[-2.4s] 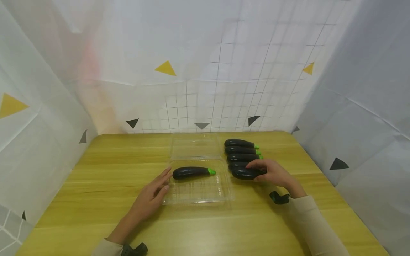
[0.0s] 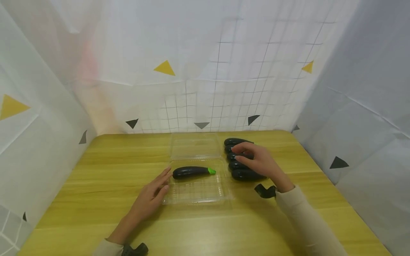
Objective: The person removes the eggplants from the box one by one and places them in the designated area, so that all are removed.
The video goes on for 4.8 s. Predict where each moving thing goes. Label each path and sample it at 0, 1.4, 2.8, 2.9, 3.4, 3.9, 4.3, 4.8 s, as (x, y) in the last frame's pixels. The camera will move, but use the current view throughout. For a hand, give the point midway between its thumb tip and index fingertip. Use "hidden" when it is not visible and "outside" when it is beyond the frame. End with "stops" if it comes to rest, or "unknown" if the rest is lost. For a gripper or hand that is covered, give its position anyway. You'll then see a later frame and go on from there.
dark purple eggplant with green stem: (192, 172) (192, 172) (191, 177) (191, 177) (191, 175) (192, 170) (194, 168) (200, 168)
right hand: (238, 155) (206, 158) (194, 177) (194, 177) (193, 175) (195, 170) (198, 168) (203, 168)

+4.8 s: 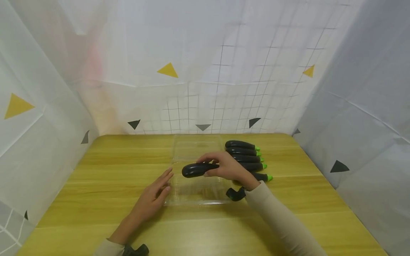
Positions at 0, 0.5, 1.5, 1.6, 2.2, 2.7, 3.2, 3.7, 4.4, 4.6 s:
dark purple eggplant with green stem: (201, 169) (206, 168) (219, 169) (220, 170) (228, 172) (236, 174) (244, 177) (249, 179) (252, 183) (253, 185)
right hand: (204, 169) (210, 168) (223, 170) (224, 171) (232, 173) (240, 176) (248, 178) (254, 180) (257, 185) (258, 185)

